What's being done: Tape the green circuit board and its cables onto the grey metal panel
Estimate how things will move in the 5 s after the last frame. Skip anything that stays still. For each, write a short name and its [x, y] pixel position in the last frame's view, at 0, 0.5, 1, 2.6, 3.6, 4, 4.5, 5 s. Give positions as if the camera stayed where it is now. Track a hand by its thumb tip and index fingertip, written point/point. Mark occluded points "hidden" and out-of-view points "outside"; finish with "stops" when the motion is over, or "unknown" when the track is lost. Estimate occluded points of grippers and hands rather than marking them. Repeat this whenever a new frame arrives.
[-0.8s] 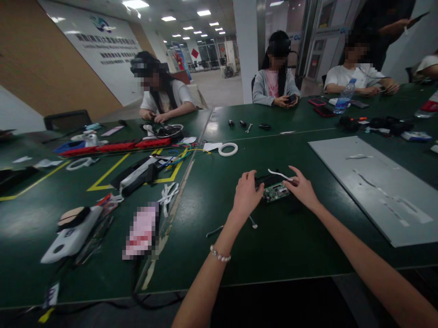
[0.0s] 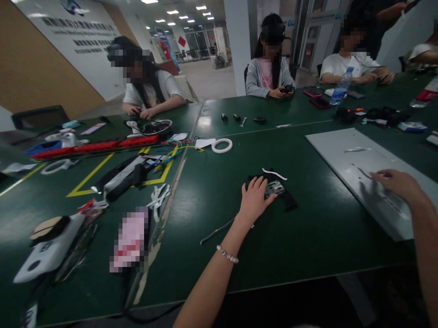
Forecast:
grey metal panel: [376, 178] [376, 178] [376, 178] [376, 178] [376, 178] [376, 178] [364, 173] [353, 172]
long white tape strip: [365, 173] [377, 180] [251, 202] [249, 210] [249, 211] [250, 211] stops
white tape strip: [358, 149] [358, 149] [358, 149] hidden [259, 201] [260, 201] stops
right hand: [370, 175]/[377, 176] [376, 177]/[382, 176] [254, 204]/[253, 204] unknown

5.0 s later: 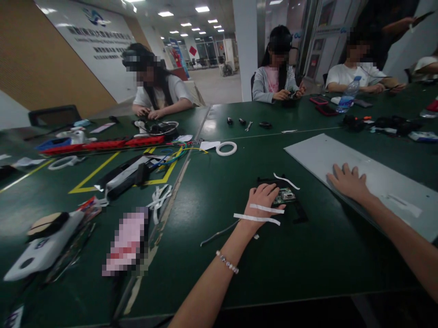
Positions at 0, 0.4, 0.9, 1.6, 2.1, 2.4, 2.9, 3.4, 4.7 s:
green circuit board with black bracket and cables: [284, 195] [284, 190] [280, 187] [275, 193] [257, 193] [255, 198] [267, 198] [270, 204] [278, 201]
grey metal panel: [364, 180] [338, 182] [313, 189] [316, 192] [295, 188] [286, 189] [281, 200] [282, 203] [285, 208]
white tape strip: [287, 180] [292, 174] [290, 177] [290, 188] [270, 185] [269, 192] [286, 197] [287, 198] [295, 197]
long white tape strip: [257, 219] [256, 219] [252, 215] [237, 203] [228, 199] [229, 200] [243, 206] [232, 205] [241, 207]
white tape strip: [267, 209] [272, 214] [270, 217] [250, 202] [238, 194] [252, 206] [271, 215] [267, 219] [273, 221]
left hand: [283, 206]/[279, 189] [282, 202]/[280, 183] [279, 199]/[277, 181] [258, 181]/[248, 164] [243, 177]/[229, 168] [262, 196]/[257, 179] [278, 212]/[272, 182] [266, 223]/[266, 188] [273, 218]/[273, 187]
right hand: [329, 175]/[334, 167] [311, 181]/[312, 169] [308, 194]/[300, 178] [354, 171]/[362, 162] [322, 185]/[323, 168] [318, 189]/[314, 174] [317, 194]/[310, 178] stops

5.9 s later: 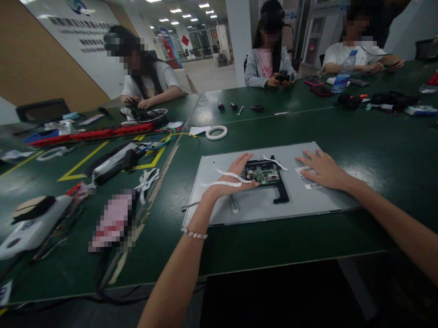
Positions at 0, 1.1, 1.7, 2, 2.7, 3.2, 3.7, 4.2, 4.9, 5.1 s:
white tape strip: [275, 162] [275, 162] [273, 159] [270, 161] [272, 154] [279, 188] [285, 186] [287, 183] [288, 182] [290, 186]
long white tape strip: [221, 183] [225, 185] [224, 185] [224, 185] [226, 185] [230, 188] [247, 199] [248, 199] [246, 194] [255, 202]
white tape strip: [234, 175] [236, 178] [237, 179] [237, 179] [238, 179] [242, 179] [260, 190] [260, 191] [256, 181] [264, 188]
left hand: [256, 183]/[253, 154] [258, 191]/[257, 163] [258, 193]/[255, 164] [258, 193]/[256, 165] [258, 191]/[258, 165] [269, 187]/[273, 168] [278, 191]/[283, 194] [279, 188]/[281, 187] [281, 182]/[276, 198] [281, 187]/[276, 196]
right hand: [302, 173]/[297, 158] [284, 161]/[276, 156] [278, 160]/[265, 155] [276, 164]/[280, 164] [282, 155]/[284, 156] [288, 182]/[289, 182] [291, 186]/[291, 186] [294, 179]/[292, 178] [296, 179]/[295, 177] [298, 182]/[294, 180]

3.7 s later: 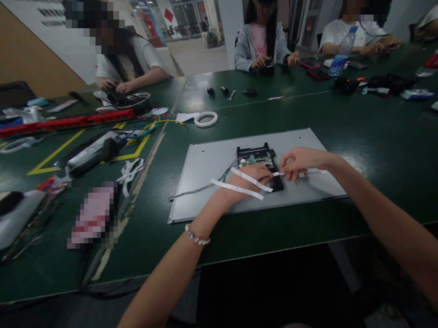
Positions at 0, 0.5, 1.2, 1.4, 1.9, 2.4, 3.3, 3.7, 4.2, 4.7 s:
long white tape strip: [237, 189] [238, 189] [236, 183] [246, 192] [247, 195] [243, 195] [231, 184] [188, 189] [204, 191] [208, 193]
white tape strip: [251, 179] [251, 180] [247, 170] [255, 177] [258, 180] [258, 180] [250, 170] [232, 149] [229, 176] [231, 175]
left hand: [270, 179]/[275, 183] [270, 176]/[273, 176] [273, 171]/[268, 187] [273, 176]/[268, 185] [271, 179]/[263, 183] [265, 180]/[256, 183] [249, 166]/[245, 171] [211, 162]/[214, 162] [230, 170]/[233, 163] [234, 179]/[232, 161]
right hand: [283, 174]/[284, 174] [286, 167]/[284, 166] [289, 167]/[287, 165] [290, 170]/[287, 168] [284, 176]/[285, 173] [298, 169]/[298, 167] [272, 176]/[273, 181] [245, 164]/[240, 162] [230, 186]/[226, 184] [249, 204]/[242, 190]

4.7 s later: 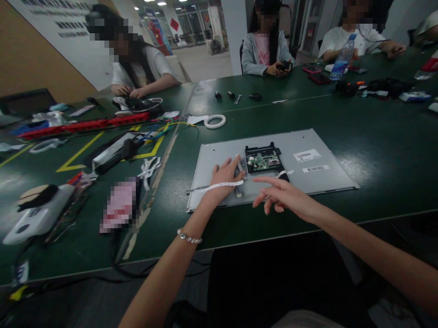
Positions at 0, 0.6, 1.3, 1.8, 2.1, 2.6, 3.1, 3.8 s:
long white tape strip: [220, 185] [225, 187] [275, 133] [268, 141] [268, 145] [269, 149] stops
white tape strip: [240, 169] [237, 165] [234, 160] stops
left hand: [243, 173]/[241, 158] [248, 172]/[244, 151] [249, 141]/[250, 130] [258, 142]/[261, 134] [264, 147]/[267, 143] [265, 150]/[267, 144] [264, 150]/[266, 144] [265, 151]/[261, 145]
right hand: [259, 190]/[252, 181] [255, 184]/[249, 178] [290, 138]/[286, 136] [277, 145]/[274, 144] [277, 148]/[273, 148] [281, 153]/[279, 149] [282, 156]/[282, 151] [296, 177]/[289, 164]

